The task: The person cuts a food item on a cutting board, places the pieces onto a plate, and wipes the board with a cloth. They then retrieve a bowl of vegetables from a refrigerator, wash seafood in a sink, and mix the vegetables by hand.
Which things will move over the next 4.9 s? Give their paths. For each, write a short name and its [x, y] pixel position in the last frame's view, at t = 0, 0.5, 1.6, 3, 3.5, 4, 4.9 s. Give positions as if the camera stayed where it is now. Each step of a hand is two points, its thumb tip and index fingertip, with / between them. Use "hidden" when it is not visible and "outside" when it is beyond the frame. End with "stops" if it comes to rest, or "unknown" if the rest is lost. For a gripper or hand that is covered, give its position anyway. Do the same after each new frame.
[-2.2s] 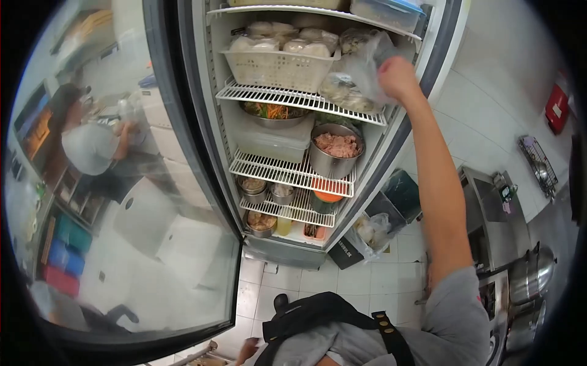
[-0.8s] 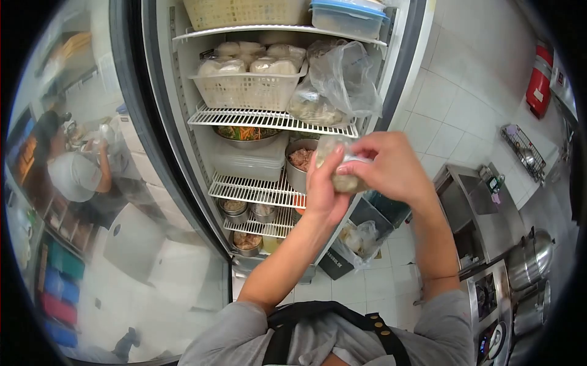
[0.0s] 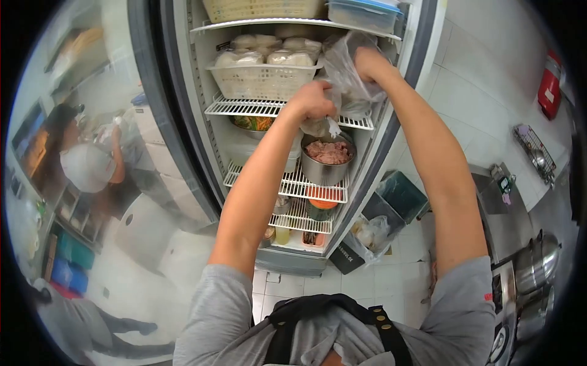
small plastic bag of seafood: [321, 121] [318, 132] [255, 296] [276, 247] [424, 214] [427, 225] [427, 225]
small plastic bag of seafood: hidden [390, 73] [255, 276] [290, 241] [417, 218] [426, 239] [426, 239]
steel bowl of shredded vegetables: [254, 124] [254, 124] [260, 138] [384, 243] [444, 246] [449, 247] [449, 247]
large empty steel mixing bowl: hidden hidden hidden hidden hidden [488, 113] [493, 124]
small steel bowl: hidden hidden hidden hidden hidden [493, 113] [505, 115]
left hand: [331, 109]/[329, 88] [314, 130]/[313, 104] [242, 264]/[249, 263] [279, 229]/[294, 229] [428, 206]/[431, 208] [468, 162]/[468, 161] [489, 129]/[500, 126]
right hand: [360, 73]/[362, 65] [414, 77]/[428, 76] [287, 141]/[279, 142] [379, 265]/[383, 262] [437, 252]/[440, 253] [486, 151]/[487, 149] [513, 120]/[516, 120]

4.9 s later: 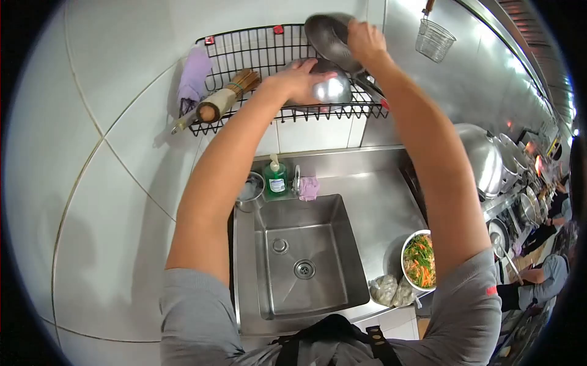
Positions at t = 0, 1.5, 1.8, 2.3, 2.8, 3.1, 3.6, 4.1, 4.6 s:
large empty steel mixing bowl: [326, 87] [349, 234] [373, 231] stops
small steel bowl: [332, 39] hidden [321, 83] [412, 93] [307, 258] [315, 255] [323, 237] [304, 258] [301, 260]
medium steel bowl: [365, 117] [365, 117] [365, 117] [305, 86] hidden hidden hidden hidden hidden
round metal drain stopper: [280, 245] [280, 245] [280, 245] [280, 245] [282, 243] [283, 242] [305, 270] hidden hidden
left hand: [323, 105]/[334, 71] [340, 242]/[337, 236] [363, 240]/[351, 237] [283, 86]/[283, 77] [291, 217]/[290, 216] [282, 233]/[277, 228] [305, 267]/[300, 259] [300, 185]/[293, 179] [293, 206]/[291, 206]
right hand: [354, 31]/[357, 28] [316, 86]/[294, 51] [344, 79]/[311, 49] [466, 104]/[443, 42] [319, 262]/[319, 261] [321, 262]/[321, 262] [328, 246]/[327, 245] [309, 266]/[315, 259] [353, 307]/[357, 295]

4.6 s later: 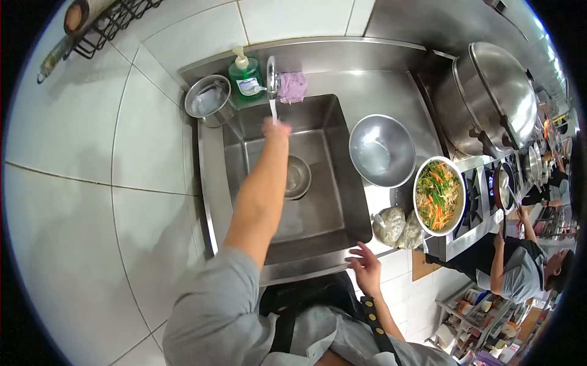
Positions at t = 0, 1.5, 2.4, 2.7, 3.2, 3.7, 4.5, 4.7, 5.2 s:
small plastic bag of seafood: [389, 225] [397, 219] [285, 179] [289, 178] [286, 179] [287, 180] [284, 180] [277, 180] [260, 324]
small plastic bag of seafood: [411, 232] [411, 232] [411, 232] [411, 232] [411, 232] [411, 232] [411, 232] [411, 232] [397, 227]
left hand: [274, 114]/[271, 114] [265, 128]/[261, 126] [276, 171]/[274, 167] [275, 170]/[275, 169] [277, 183]/[274, 182] [284, 183]/[279, 180] [291, 179]/[290, 175] [281, 182]/[281, 174] [262, 334]/[256, 328]
right hand: [353, 257]/[359, 240] [395, 226]/[392, 213] [276, 166]/[275, 164] [277, 170]/[277, 169] [284, 170]/[286, 167] [296, 180]/[297, 180] [356, 214]/[356, 202] [388, 236]/[391, 223] [397, 214]/[396, 207]

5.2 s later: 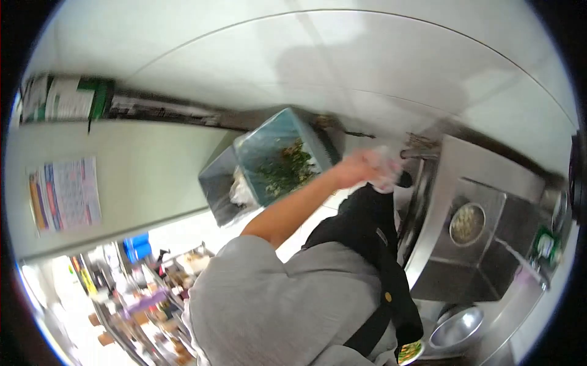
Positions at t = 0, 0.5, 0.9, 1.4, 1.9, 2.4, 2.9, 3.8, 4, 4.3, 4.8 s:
small plastic bag of seafood: [406, 324] [417, 316] [465, 240] [476, 227] [474, 230] [476, 228] [485, 235] [479, 240] [476, 235] [471, 238] [489, 228]
left hand: [382, 174]/[389, 168] [304, 184]/[302, 177] [471, 238]/[474, 239] [482, 220]/[483, 220] [480, 221]/[481, 220] [471, 223]/[473, 219] [483, 225]/[482, 222] [479, 229]/[482, 226] [476, 227]/[480, 225] [475, 231]/[477, 232] [486, 219]/[487, 216]
right hand: [403, 323]/[408, 324] [417, 312]/[426, 313] [466, 240]/[473, 238] [485, 224]/[484, 225] [481, 223]/[480, 225] [472, 235]/[472, 237] [486, 245]/[482, 247] [483, 242]/[484, 240] [478, 241]/[479, 239] [473, 242]/[474, 240] [467, 222]/[477, 222]

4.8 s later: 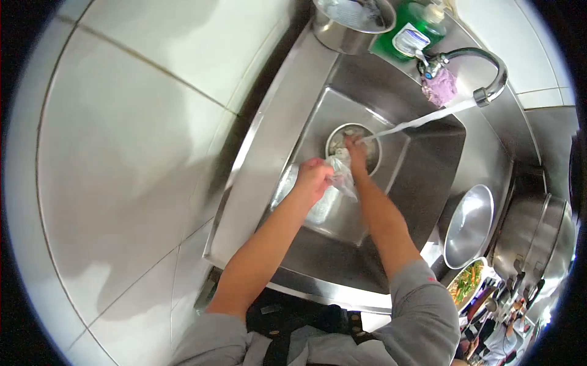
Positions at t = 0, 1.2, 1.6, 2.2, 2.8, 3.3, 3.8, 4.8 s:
steel bowl of shredded vegetables: [467, 284] [467, 284] [467, 284] [467, 284] [467, 284] [457, 282] [446, 268] [442, 268]
left hand: [330, 167]/[329, 160] [241, 321]/[239, 313] [372, 116]/[373, 116] [368, 168]/[372, 146] [351, 141]/[347, 138] [441, 229]/[435, 215] [460, 232]/[451, 213] [458, 270]/[472, 246]
right hand: [347, 148]/[351, 132] [373, 112]/[369, 108] [390, 97]/[387, 90] [362, 225]/[369, 211] [453, 300]/[461, 297] [464, 290]/[474, 282] [453, 285]/[466, 272] [437, 292]/[472, 272]

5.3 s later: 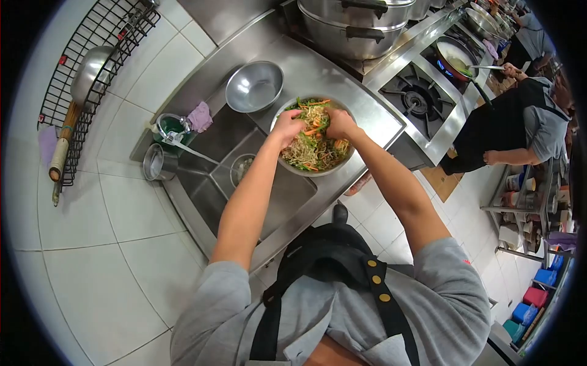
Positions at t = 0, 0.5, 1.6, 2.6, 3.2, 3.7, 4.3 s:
left hand: [306, 122]/[303, 109] [308, 124]/[293, 106] [311, 123]/[303, 116] [315, 133]/[303, 110] [328, 141]/[304, 111] [305, 118]/[299, 106] [303, 125]/[299, 114]
right hand: [327, 132]/[327, 111] [319, 161]/[323, 117] [327, 124]/[325, 117] [333, 130]/[324, 106] [341, 138]/[315, 104] [323, 125]/[324, 104] [332, 144]/[327, 120]

